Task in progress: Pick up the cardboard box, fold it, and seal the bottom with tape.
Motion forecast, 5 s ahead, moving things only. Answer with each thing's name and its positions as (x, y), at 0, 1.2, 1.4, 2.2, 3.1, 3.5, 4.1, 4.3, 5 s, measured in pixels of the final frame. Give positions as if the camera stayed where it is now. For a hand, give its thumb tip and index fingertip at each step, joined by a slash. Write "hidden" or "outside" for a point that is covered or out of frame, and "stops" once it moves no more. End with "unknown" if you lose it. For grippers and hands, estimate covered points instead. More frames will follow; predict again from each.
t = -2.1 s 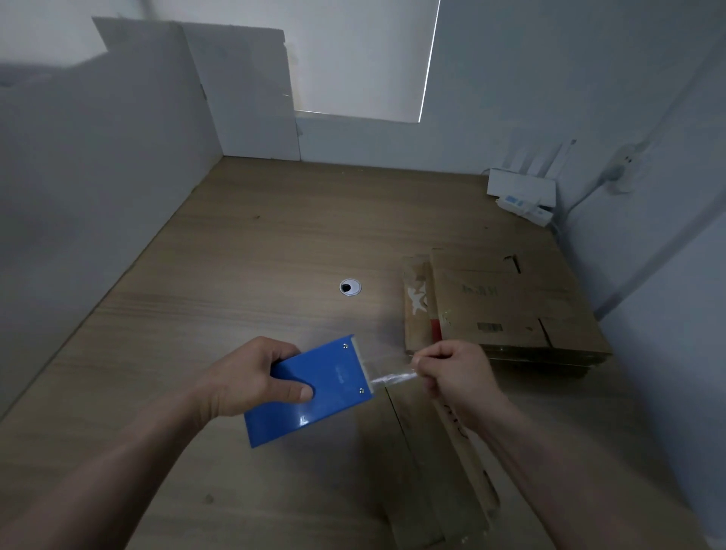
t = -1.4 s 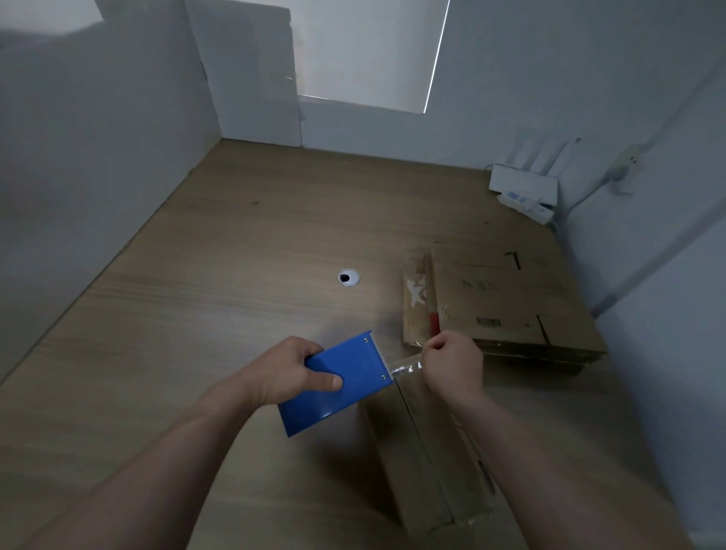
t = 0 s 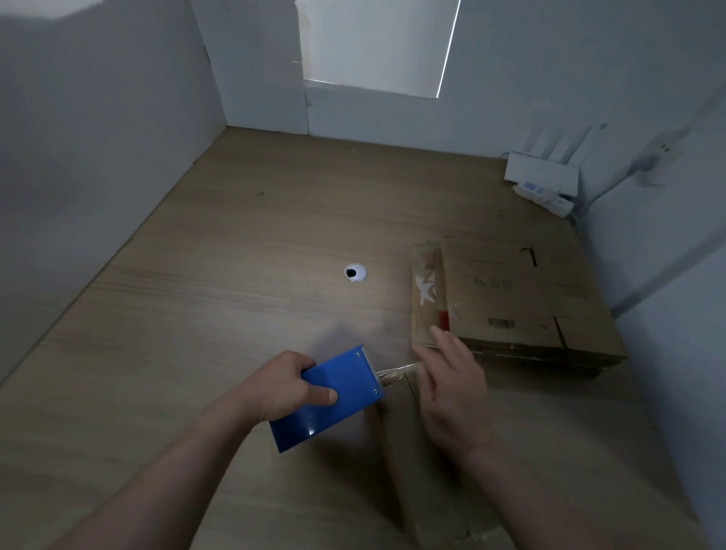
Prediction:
blue tape dispenser: (324, 398) (319, 396) (328, 394) (238, 405) (215, 432) stops
small narrow cardboard box: (437, 465) (435, 466) (437, 466) (426, 464) (417, 481) (443, 482) (444, 478) (440, 479) (448, 510)
left hand: (335, 392)/(324, 389) (342, 388)/(315, 375) (350, 381)/(333, 370) (235, 434)/(229, 415) (360, 409)/(362, 378) (396, 374)/(397, 386) (396, 378)/(397, 386) (379, 367)/(382, 371) (438, 477)/(383, 426)
right hand: (420, 364)/(415, 346) (408, 383)/(403, 355) (406, 383)/(401, 359) (406, 385)/(404, 364) (410, 390)/(411, 367) (418, 375)/(407, 381) (422, 373)/(411, 376) (422, 368)/(413, 365) (493, 536)/(490, 474)

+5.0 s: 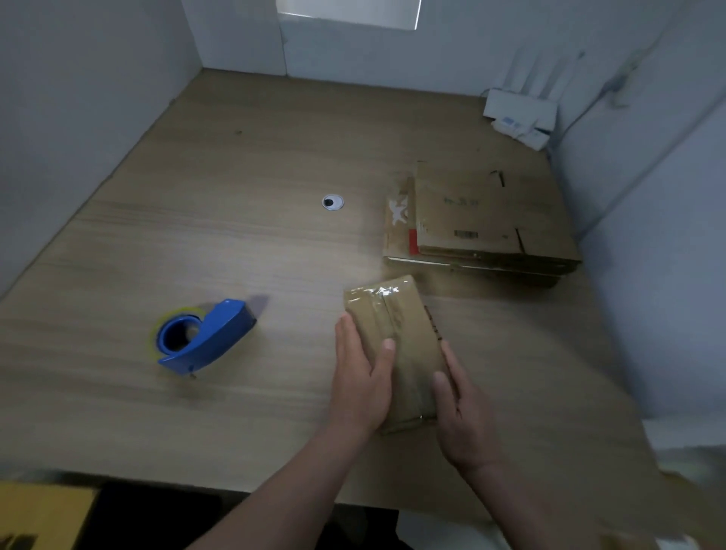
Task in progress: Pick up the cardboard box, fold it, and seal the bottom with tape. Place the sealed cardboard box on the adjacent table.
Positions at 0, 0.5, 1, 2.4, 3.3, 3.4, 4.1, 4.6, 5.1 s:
small narrow cardboard box: (395, 352) (394, 343) (377, 332) (199, 382) outside outside outside outside outside
left hand: (391, 338)/(347, 309) (391, 345)/(351, 327) (293, 285)/(333, 303) (45, 533)/(95, 490) outside outside outside outside outside
right hand: (435, 377)/(440, 341) (444, 327)/(411, 344) (443, 292)/(397, 303) (200, 375)/(187, 374) outside outside outside outside outside

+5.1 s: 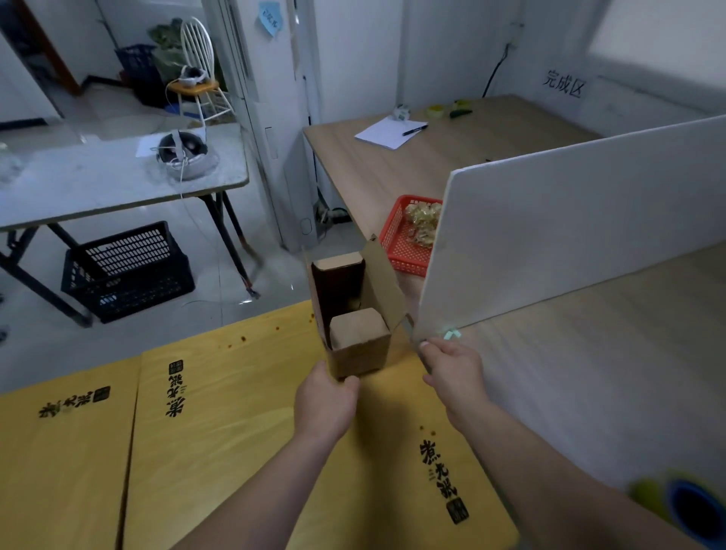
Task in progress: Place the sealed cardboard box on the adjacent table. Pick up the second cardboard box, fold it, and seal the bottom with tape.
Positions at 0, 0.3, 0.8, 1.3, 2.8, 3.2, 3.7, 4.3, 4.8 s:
left hand: (351, 372)/(326, 359) (423, 426)/(383, 390) outside/(599, 483) outside outside unknown
right hand: (421, 342)/(424, 338) (516, 408)/(511, 395) outside unknown

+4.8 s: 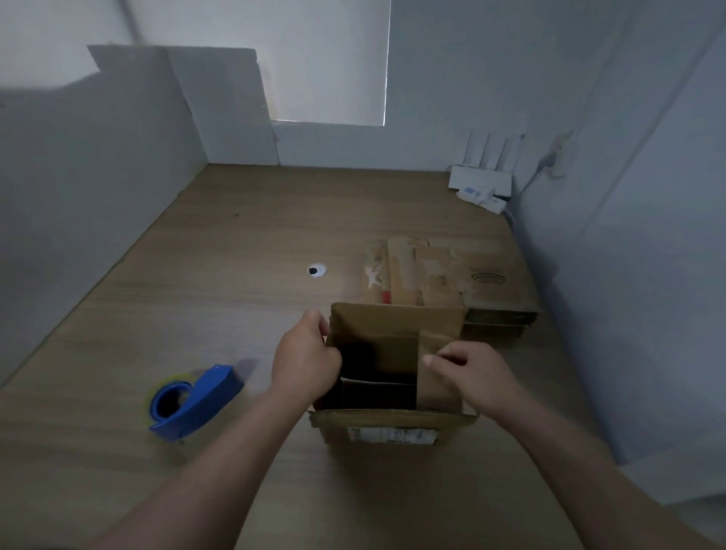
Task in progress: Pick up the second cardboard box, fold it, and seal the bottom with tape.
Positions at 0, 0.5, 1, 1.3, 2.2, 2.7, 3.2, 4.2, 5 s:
cardboard box with white shipping label: (391, 380) (388, 383) (384, 380) (386, 382) (396, 383) (388, 367) (364, 353) (358, 347) (341, 361)
left hand: (325, 350)/(329, 337) (369, 342)/(365, 357) (356, 386)/(308, 316) (341, 380)/(331, 318) (340, 358)/(327, 336) (344, 342)/(336, 320) (339, 338)/(337, 318) (330, 337)/(326, 317) (203, 410)/(187, 398)
right hand: (423, 359)/(429, 373) (433, 386)/(434, 395) (418, 377)/(467, 330) (415, 377)/(461, 313) (436, 346)/(441, 321) (439, 343)/(446, 321) (437, 342)/(444, 325) (424, 339)/(431, 318) (432, 349)/(435, 326)

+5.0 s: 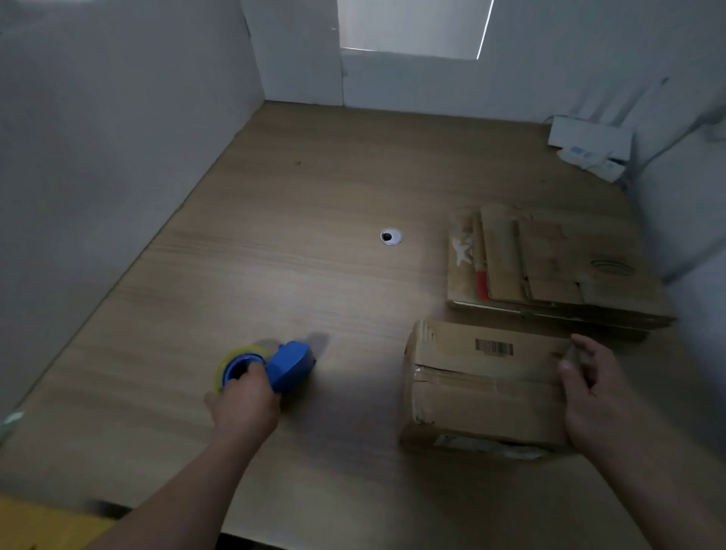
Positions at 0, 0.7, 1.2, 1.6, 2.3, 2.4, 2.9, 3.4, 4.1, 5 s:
blue tape dispenser: (270, 370) (486, 317) (509, 362) (503, 367) (417, 330) (403, 333) (426, 337) (430, 344) (407, 352) (351, 368)
cardboard box with white shipping label: (490, 388) (593, 421) outside outside outside outside outside (609, 420) (574, 425) (535, 416)
left hand: (276, 388)/(259, 373) (446, 339)/(466, 322) (460, 382)/(487, 366) (459, 385)/(479, 367) (393, 341)/(395, 330) (388, 339)/(379, 329) (433, 335)/(406, 327) (441, 344)/(414, 338) (411, 349)/(396, 347) (364, 365)/(339, 359)
right hand: (562, 360)/(567, 332) (568, 361)/(556, 349) (588, 364)/(590, 330) (554, 360)/(557, 366) (584, 370)/(588, 384) (596, 375)/(604, 396) (623, 381)/(625, 411) (589, 402)/(573, 417) (560, 384)/(564, 359) (560, 390)/(555, 392)

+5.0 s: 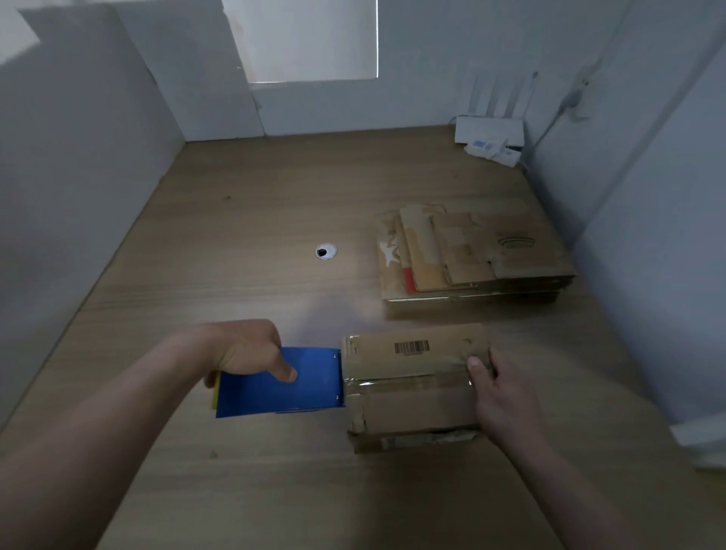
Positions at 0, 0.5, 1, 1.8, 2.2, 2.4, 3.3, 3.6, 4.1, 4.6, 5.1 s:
blue tape dispenser: (280, 381) (289, 372) (291, 378) (255, 339) (271, 325) (271, 331) (303, 347) (339, 344) (364, 340) (350, 344) (349, 355)
cardboard box with white shipping label: (415, 384) (424, 386) (426, 387) (397, 387) (402, 407) (405, 406) (432, 427) stops
left hand: (292, 376)/(271, 376) (313, 358)/(290, 351) (305, 364)/(287, 364) (256, 328)/(235, 343) (271, 314)/(254, 328) (271, 319)/(254, 333) (302, 336)/(283, 348) (331, 344)/(319, 342) (358, 340)/(344, 339) (340, 345)/(324, 343) (341, 356)/(320, 353)
right hand: (472, 359)/(468, 361) (473, 367)/(473, 351) (470, 368)/(472, 350) (401, 387)/(426, 333) (385, 352)/(369, 303) (362, 326)/(358, 327) (420, 341)/(418, 351) (409, 322)/(399, 304) (429, 330)/(408, 310) (409, 341)/(387, 313) (404, 350)/(404, 322)

